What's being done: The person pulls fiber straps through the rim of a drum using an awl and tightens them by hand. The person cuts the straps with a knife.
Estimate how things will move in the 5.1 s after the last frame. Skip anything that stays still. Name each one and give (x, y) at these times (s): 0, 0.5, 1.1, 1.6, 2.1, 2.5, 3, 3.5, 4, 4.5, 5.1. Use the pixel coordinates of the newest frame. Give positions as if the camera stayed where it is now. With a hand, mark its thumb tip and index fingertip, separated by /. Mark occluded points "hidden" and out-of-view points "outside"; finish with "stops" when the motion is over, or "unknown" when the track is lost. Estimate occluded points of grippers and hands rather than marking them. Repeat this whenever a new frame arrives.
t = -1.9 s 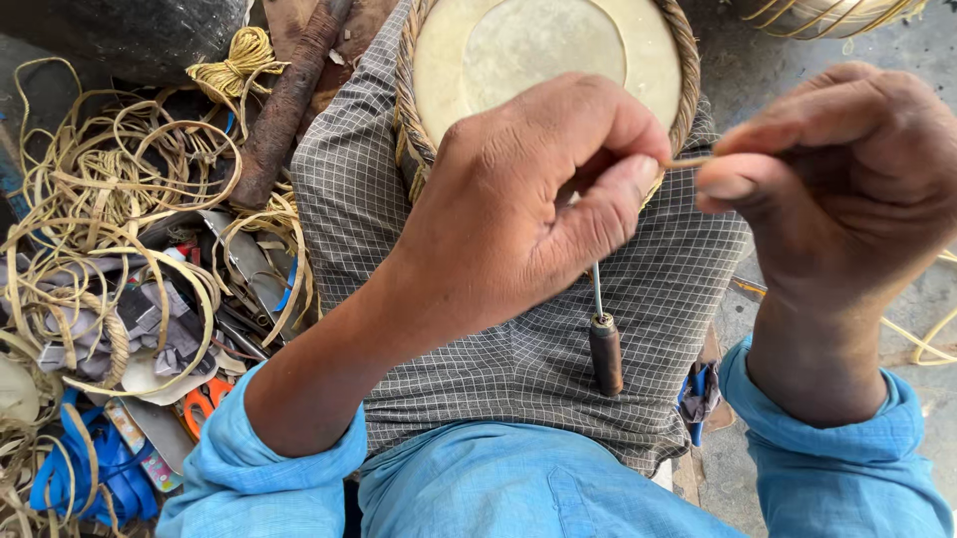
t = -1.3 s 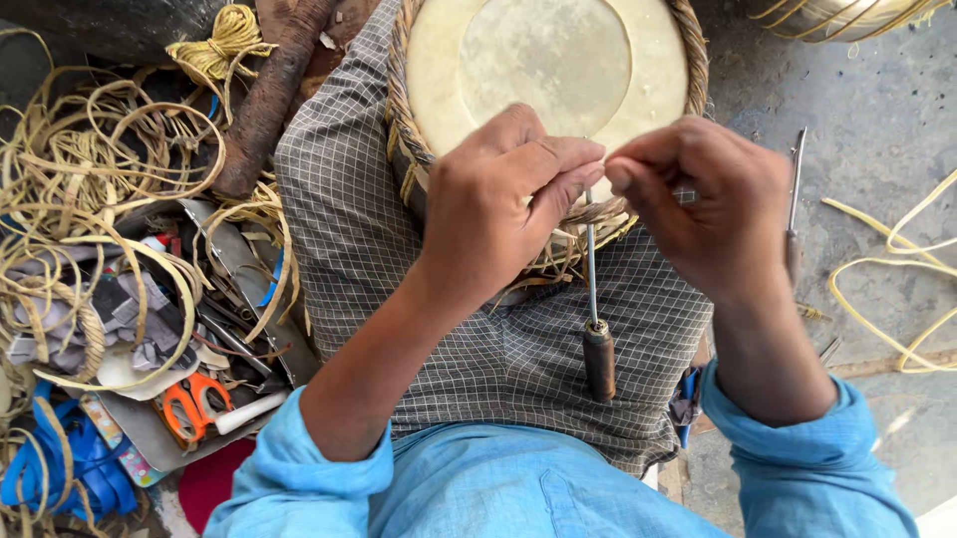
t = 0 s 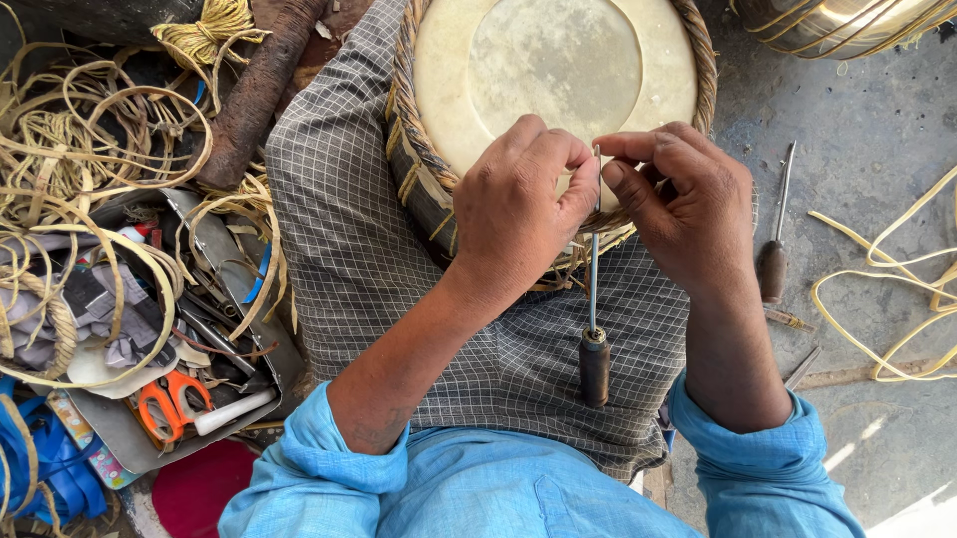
drum with braided rim: (553, 87) (553, 87) (553, 87) (553, 87) (553, 87) (553, 87) (627, 121) (605, 115) (573, 142) (566, 167) (563, 163)
wooden-handled awl: (592, 314) (592, 314) (592, 314) (592, 314) (592, 314) (592, 314) (707, 394) (746, 380) (747, 428) stops
fiber strap: (595, 157) (569, 177) (564, 182) (567, 176) (601, 166) (575, 143) (668, 261) (618, 261) (618, 261) (605, 315) (587, 325)
gray-purple cloth rag: (690, 413) (690, 413) (690, 413) (690, 413) (690, 413) (690, 413) (690, 413) (690, 413) (719, 314) (717, 349) (715, 384)
left hand: (594, 162)/(574, 166) (600, 159)/(584, 159) (601, 164)/(590, 159) (600, 159)/(586, 158) (600, 175)/(585, 170) (557, 201)/(539, 188) (619, 217)/(624, 218) (581, 268)/(587, 182) (546, 258)/(550, 223) (523, 300)/(522, 272) (557, 298)/(559, 253)
right hand: (606, 167)/(608, 144) (608, 172)/(617, 137) (648, 157)/(657, 154) (646, 162)/(657, 158) (625, 168)/(634, 164) (638, 227)/(668, 224) (682, 412)/(678, 414) (720, 396)/(737, 392) (669, 318)/(717, 292) (626, 386)/(611, 374) (587, 380)/(573, 388)

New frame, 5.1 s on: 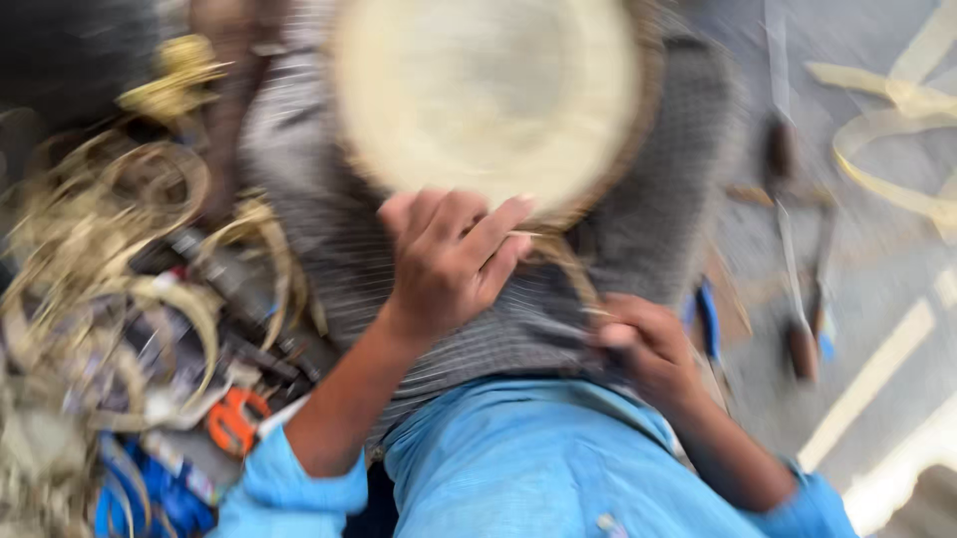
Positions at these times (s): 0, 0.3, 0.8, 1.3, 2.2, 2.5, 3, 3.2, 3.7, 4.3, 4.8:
drum with braided rim: (490, 97) (524, 52) (511, 81) (524, 58) (547, 4) outside (445, 70) (355, 85) (477, 101) stops
wooden-handled awl: (797, 314) (797, 314) (757, 307) (633, 268) (594, 230) (579, 210) stops
fiber strap: (573, 272) (602, 241) (602, 241) (602, 241) (602, 241) (602, 241) hidden hidden hidden hidden hidden
fiber strap: hidden hidden hidden hidden hidden hidden hidden hidden hidden (502, 213) (464, 318)
slim metal tool with yellow band: (778, 196) (778, 196) (778, 196) hidden hidden outside (453, 124) (364, 231) (178, 420) stops
left hand: (534, 251)/(520, 201) (529, 192)/(520, 165) (491, 119)/(480, 65) (503, 93)/(510, 39) (547, 182)/(558, 143) (555, 203)/(565, 164) (569, 199)/(566, 164) (553, 187)/(541, 153) (389, 175)/(398, 158) (509, 273)/(496, 274) (466, 222)/(468, 210)
right hand: (593, 326)/(582, 335) (788, 277)/(775, 265) (748, 334)/(766, 337) (649, 336)/(660, 278) (634, 272)/(590, 249) outside (431, 60)/(412, 20) (335, 370)/(305, 304) (553, 276)/(532, 265) (514, 226)/(506, 219) (773, 255)/(774, 250)

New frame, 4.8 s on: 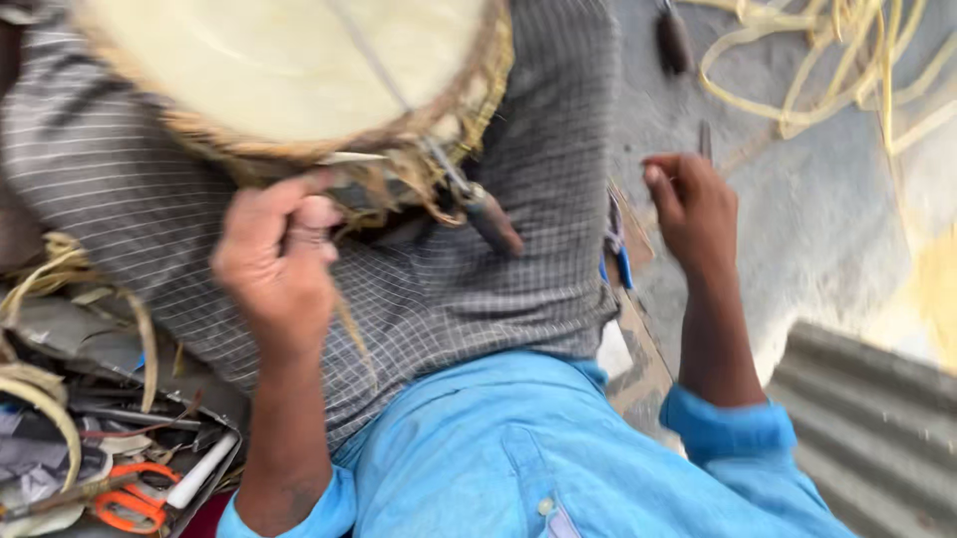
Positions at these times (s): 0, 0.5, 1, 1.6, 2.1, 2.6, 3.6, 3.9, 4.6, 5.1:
drum with braided rim: (299, 67) (299, 67) (278, 1) outside outside outside outside outside (355, 37) (531, 12)
wooden-handled awl: (449, 172) (449, 172) (449, 172) (449, 172) (449, 172) (449, 172) (449, 172) (449, 172) (563, 292) (666, 230)
fiber strap: (344, 311) (351, 216) (449, 144) (436, 215) (488, 183) (497, 146) (369, 24) (368, 98) (489, 179) (514, 199)
gray-purple cloth rag: hidden (585, 197) (420, 254) (727, 30) hidden hidden hidden hidden hidden (592, 214)
left hand: (322, 201)/(323, 187) (352, 295)/(336, 277) (283, 117)/(323, 91) (408, 219)/(415, 220) (441, 209)/(437, 229) (472, 183)/(474, 161) (370, 44)/(348, 40) (360, 186)/(323, 152) (424, 94)/(387, 110) (501, 129)/(447, 73)
right hand: (642, 195)/(642, 191) (567, 184)/(584, 148) (420, 196)/(416, 238) outside (523, 144)/(517, 118) (498, 158)/(492, 142) (393, 12)/(391, 8) outside (565, 343)/(569, 317) (646, 249)/(664, 238)

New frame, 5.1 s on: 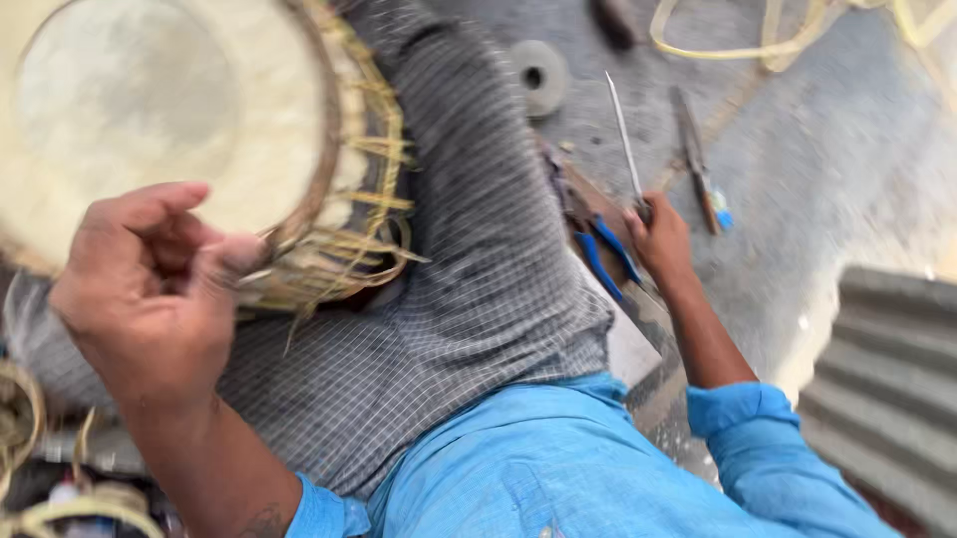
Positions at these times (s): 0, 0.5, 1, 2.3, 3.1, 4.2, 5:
drum with braided rim: (172, 127) (115, 217) (124, 242) (133, 213) (187, 203) (127, 250) (127, 250)
wooden-handled awl: (636, 179) (578, 208) (457, 267) (610, 218) (448, 280) (357, 292) (357, 292)
fiber strap: (366, 244) (366, 244) (294, 345) (170, 412) stops
fiber strap: hidden hidden hidden hidden hidden (203, 345) (255, 367)
gray-purple cloth rag: (556, 187) (540, 116) (348, 327) hidden (518, 235) hidden hidden
left hand: (265, 221)/(193, 188) (261, 324)/(218, 299) (279, 359)/(249, 349) (304, 252)/(249, 258) (219, 208)/(164, 199) (197, 362)/(188, 371) (258, 415)/(255, 402)
right hand: (625, 205)/(642, 186) (536, 123)/(536, 100) (364, 345)/(357, 335) (623, 234)/(640, 220) (503, 324)/(488, 276) (425, 296)/(408, 283) (248, 364)/(160, 384)

